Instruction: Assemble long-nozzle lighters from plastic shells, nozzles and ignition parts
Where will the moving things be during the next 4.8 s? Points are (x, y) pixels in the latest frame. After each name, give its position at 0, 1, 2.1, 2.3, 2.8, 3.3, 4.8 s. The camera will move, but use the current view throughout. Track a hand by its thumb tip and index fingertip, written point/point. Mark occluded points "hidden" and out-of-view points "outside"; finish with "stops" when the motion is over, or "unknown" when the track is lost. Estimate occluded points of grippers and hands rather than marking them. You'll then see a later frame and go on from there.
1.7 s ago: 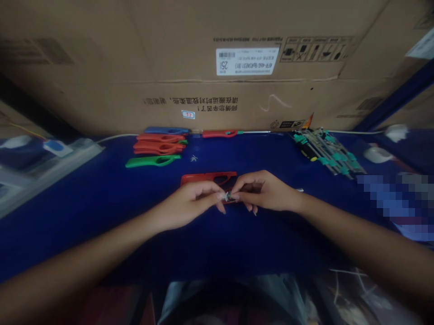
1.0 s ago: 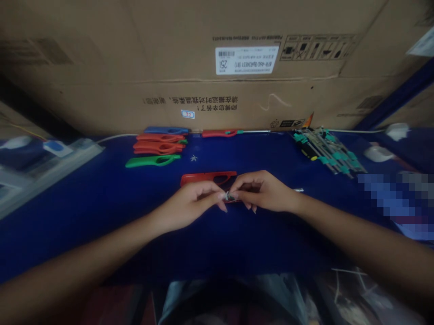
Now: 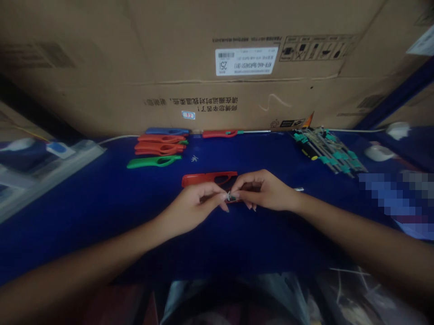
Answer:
left hand: (229, 195)/(229, 206) (229, 196)/(231, 208) (228, 195)/(228, 210) (227, 194)/(226, 209) (222, 195)/(218, 198) (214, 194)/(213, 191) (212, 196)/(215, 193)
right hand: (232, 197)/(232, 198) (232, 199)/(233, 199) (232, 194)/(235, 196) (232, 194)/(234, 195) (240, 188)/(235, 187) (239, 198)/(224, 188) (240, 207)/(220, 197)

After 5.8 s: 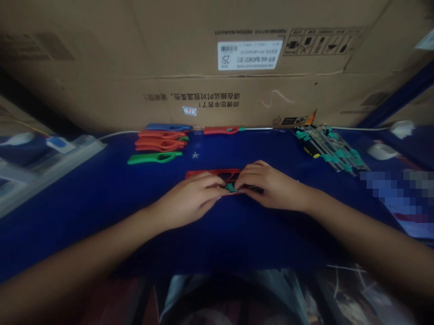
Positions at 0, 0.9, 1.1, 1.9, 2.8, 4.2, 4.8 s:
red plastic cover shell: (212, 173) (212, 173) (212, 173) (212, 173) (212, 173) (224, 172) (226, 191)
left hand: (219, 196)/(232, 195) (220, 198)/(233, 198) (219, 200)/(234, 200) (224, 201)/(236, 200) (224, 201)/(237, 202) (214, 182)/(223, 167) (218, 199)/(221, 194)
right hand: (243, 190)/(237, 193) (243, 193)/(239, 196) (244, 196)/(240, 199) (245, 197)/(242, 202) (245, 196)/(241, 200) (245, 167)/(245, 168) (244, 198)/(236, 184)

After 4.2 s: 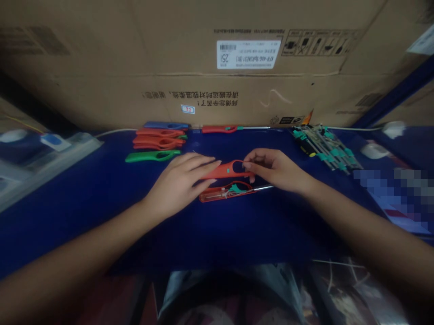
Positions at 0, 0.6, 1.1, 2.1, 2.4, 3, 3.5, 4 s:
red lighter body with long metal nozzle: (231, 191) (232, 194) (232, 194) (231, 193) (230, 188) (230, 183) (230, 180) (228, 190)
red plastic cover shell: (222, 170) (224, 188) (224, 191) (225, 191) (225, 186) (225, 181) (225, 178) (223, 189)
left hand: (212, 180)/(221, 165) (216, 197)/(219, 191) (213, 200)/(215, 193) (214, 199)/(214, 193) (214, 192)/(215, 185) (217, 188)/(216, 184) (217, 187)/(212, 185) (222, 198)/(220, 188)
right hand: (243, 165)/(243, 167) (242, 195)/(234, 182) (239, 197)/(231, 185) (239, 197)/(233, 185) (243, 190)/(235, 186) (242, 186)/(240, 181) (246, 176)/(247, 176) (237, 197)/(230, 184)

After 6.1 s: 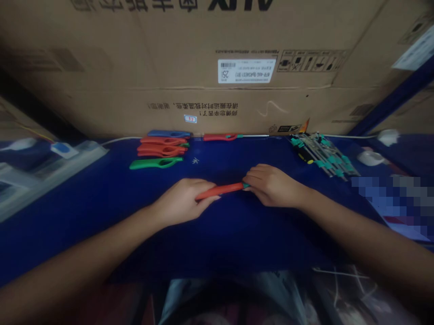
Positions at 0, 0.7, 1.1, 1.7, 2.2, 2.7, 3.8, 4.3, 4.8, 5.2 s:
red lighter body with long metal nozzle: (227, 190) (230, 185) (229, 185) (232, 183) (235, 186) (237, 188) (233, 190) stops
red plastic cover shell: (221, 190) (225, 185) (222, 184) (226, 184) (228, 186) stops
small teal nozzle collar: (245, 186) (253, 180) (250, 182) (253, 177) (257, 181) (259, 182) hidden hidden hidden hidden
black and yellow screwdriver: (303, 154) (303, 154) (303, 154) (303, 154) (299, 152) (295, 150) (228, 172) stops
left hand: (219, 197)/(218, 197) (214, 192)/(216, 179) (209, 190)/(214, 181) (213, 193)/(217, 182) (212, 193)/(219, 184) (213, 196)/(221, 186) (216, 196)/(224, 187) stops
right hand: (246, 187)/(245, 187) (252, 185)/(260, 181) (250, 184)/(252, 184) (256, 170)/(255, 162) (297, 158)/(300, 151) (293, 156)/(301, 149) (234, 178)/(229, 173) (236, 176)/(231, 170) stops

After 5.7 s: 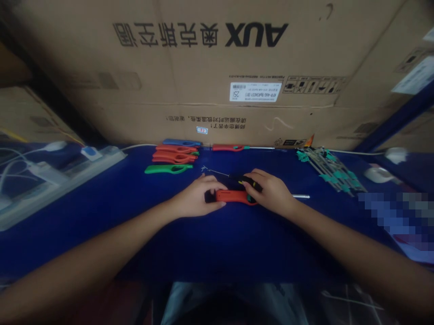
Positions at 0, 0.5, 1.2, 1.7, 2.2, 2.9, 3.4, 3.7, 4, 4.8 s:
red lighter body with long metal nozzle: (241, 197) (242, 197) (251, 199) (257, 205) stops
red plastic cover shell: (236, 196) (237, 197) (246, 200) (251, 206) stops
black and yellow screwdriver: (240, 180) (241, 176) (262, 165) (265, 168) (260, 172) (258, 167) (257, 167) (257, 165) (258, 165) (265, 168)
tiny silver screw: hidden (210, 166) (226, 182) (232, 189) (230, 194) (221, 177) (221, 177) (220, 174) (221, 175) (228, 186)
left hand: (223, 203)/(228, 192) (224, 204)/(228, 192) (233, 215)/(235, 197) (238, 213)/(239, 192) (233, 200)/(233, 196) (216, 178)/(217, 171) (215, 178)/(216, 171) (216, 179)/(217, 172) (217, 180)/(218, 173) (228, 189)/(228, 181)
right hand: (245, 183)/(242, 179) (247, 180)/(243, 175) (270, 153)/(272, 167) (273, 154)/(276, 168) (268, 157)/(269, 171) (270, 156)/(267, 168) (269, 156)/(265, 171) (270, 156)/(266, 168) (271, 155)/(268, 168) (278, 159)/(273, 161)

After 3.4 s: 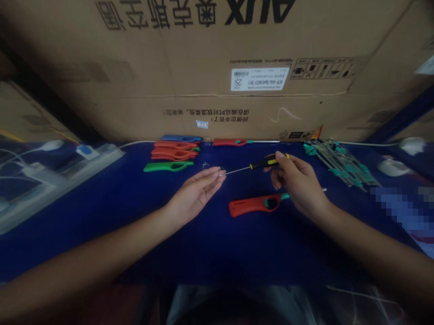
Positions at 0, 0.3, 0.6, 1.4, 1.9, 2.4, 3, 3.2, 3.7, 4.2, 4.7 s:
red lighter body with long metal nozzle: (261, 204) (261, 204) (261, 204) (261, 204) (261, 204) (256, 204) (254, 205) (253, 205) (267, 210) (271, 203) (271, 205)
red plastic cover shell: (254, 205) (254, 205) (254, 205) (254, 205) (254, 205) (251, 205) (249, 206) (248, 206) (262, 211) (266, 204) (265, 206)
black and yellow screwdriver: (262, 163) (262, 162) (264, 162) (271, 164) (275, 147) (266, 172) (260, 181) (258, 180) (266, 183) (267, 176) (262, 176)
tiny silver screw: (222, 174) (222, 171) (222, 172) (231, 184) (233, 186) (239, 200) hidden hidden hidden hidden hidden
left hand: (217, 175)/(218, 168) (218, 177)/(219, 169) (219, 177)/(220, 169) (230, 188)/(230, 178) (236, 196)/(235, 175) (236, 218)/(244, 197) (237, 218)/(245, 200) (238, 219)/(244, 201) (250, 220)/(255, 206) (251, 215)/(258, 202) (252, 218)/(259, 204)
right hand: (275, 150)/(271, 167) (276, 150)/(271, 164) (277, 150)/(274, 164) (286, 154)/(279, 156) (274, 141)/(275, 126) (266, 167)/(268, 146) (256, 185)/(258, 157) (248, 190)/(257, 153) (253, 194)/(247, 166) (269, 174)/(249, 149) (262, 177)/(250, 153)

